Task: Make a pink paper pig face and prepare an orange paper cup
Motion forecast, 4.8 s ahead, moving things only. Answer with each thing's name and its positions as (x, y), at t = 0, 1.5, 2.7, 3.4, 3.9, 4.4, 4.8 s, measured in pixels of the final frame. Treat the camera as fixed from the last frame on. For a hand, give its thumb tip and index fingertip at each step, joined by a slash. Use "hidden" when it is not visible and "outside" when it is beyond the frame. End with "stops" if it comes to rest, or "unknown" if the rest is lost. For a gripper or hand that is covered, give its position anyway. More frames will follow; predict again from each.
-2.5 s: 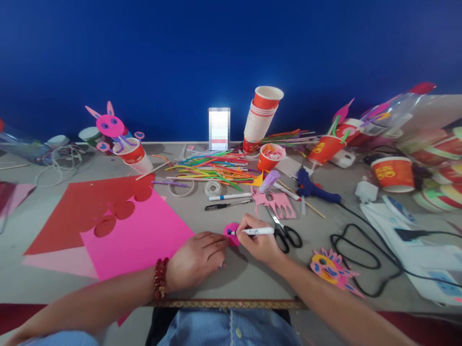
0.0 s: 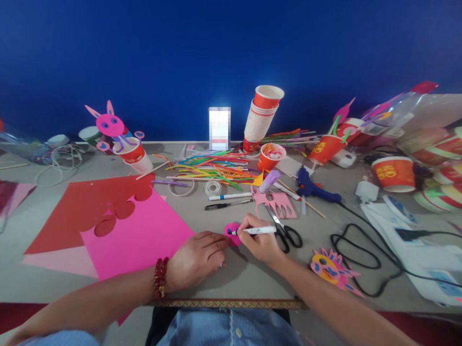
white marker with black tip: (257, 230) (258, 229) (260, 229) (268, 232) (267, 235) stops
right hand: (240, 230)/(244, 237) (242, 229)/(244, 236) (242, 227)/(246, 235) (251, 230)/(254, 236) stops

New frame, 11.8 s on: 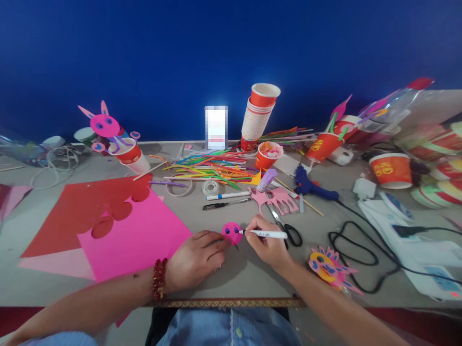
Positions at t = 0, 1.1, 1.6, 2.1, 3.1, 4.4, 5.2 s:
white marker with black tip: (265, 234) (264, 234) (262, 234) (266, 233) (268, 232) (275, 257) (274, 266)
left hand: (223, 260)/(224, 258) (224, 260)/(224, 258) (224, 260)/(224, 258) (224, 261)/(224, 258) (224, 261)/(224, 258) (237, 248)/(231, 250) (255, 273)/(232, 252)
right hand: (249, 230)/(251, 237) (248, 229)/(251, 236) (247, 230)/(250, 237) (249, 229)/(252, 237) (251, 229)/(254, 237) (253, 248)/(249, 252) (263, 245)/(258, 258)

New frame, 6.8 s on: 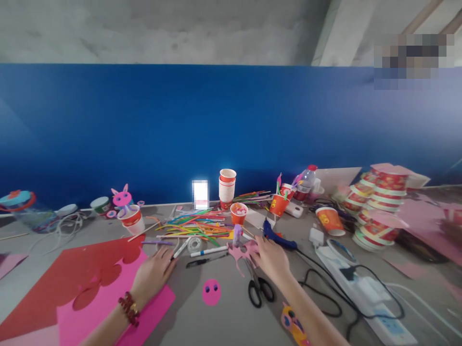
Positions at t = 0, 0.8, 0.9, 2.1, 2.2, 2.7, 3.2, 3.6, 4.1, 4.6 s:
light pink paper scrap with cutouts: (245, 253) (232, 284) (230, 283) (222, 308) (220, 307) (184, 228) (175, 223) stops
bright pink sheet with round cutouts: (115, 303) (115, 303) (115, 303) (115, 303) (115, 303) (115, 303) (115, 303) (115, 303) (115, 303) (114, 313)
left hand: (174, 258)/(174, 260) (234, 281)/(229, 278) (230, 272)/(218, 278) (219, 293)/(216, 300) (215, 293)/(214, 301) (181, 222)/(182, 228) (210, 229)/(213, 227) (229, 237)/(231, 232) (188, 269)/(193, 258) outside/(145, 300)
right hand: (257, 251)/(254, 243) (245, 275)/(239, 269) (242, 279)/(236, 269) (225, 295)/(229, 303) (222, 294)/(228, 302) (232, 272)/(235, 281) (239, 248)/(233, 242) (240, 251)/(232, 245) (237, 254)/(230, 243) (240, 254)/(233, 247)

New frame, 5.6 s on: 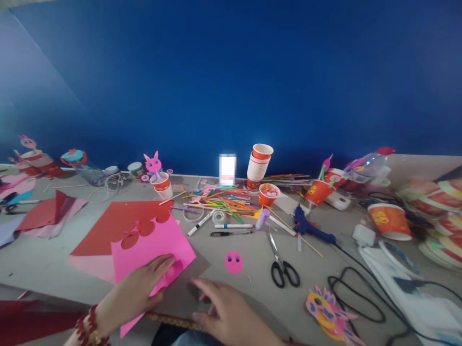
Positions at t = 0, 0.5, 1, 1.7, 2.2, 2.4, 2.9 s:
bright pink sheet with round cutouts: (150, 257) (141, 242) (126, 233) (124, 246) (127, 248) (120, 270) (126, 265)
light pink paper sheet: (95, 266) (95, 266) (131, 273) (130, 293) (131, 294) (132, 305) (139, 301)
red paper sheet: (112, 224) (112, 224) (112, 224) (79, 266) (77, 268) (98, 240) (101, 238)
left hand: (153, 289)/(176, 260) (135, 267)/(143, 253) (120, 257)/(125, 237) (143, 270)/(151, 251) (143, 265)/(159, 250) (162, 235)/(166, 228) (179, 205)/(184, 201)
right hand: (199, 322)/(193, 281) (170, 322)/(171, 282) (136, 323)/(139, 286) (150, 311)/(153, 310) (148, 317)/(157, 313) (149, 325)/(158, 318) (150, 325)/(157, 315)

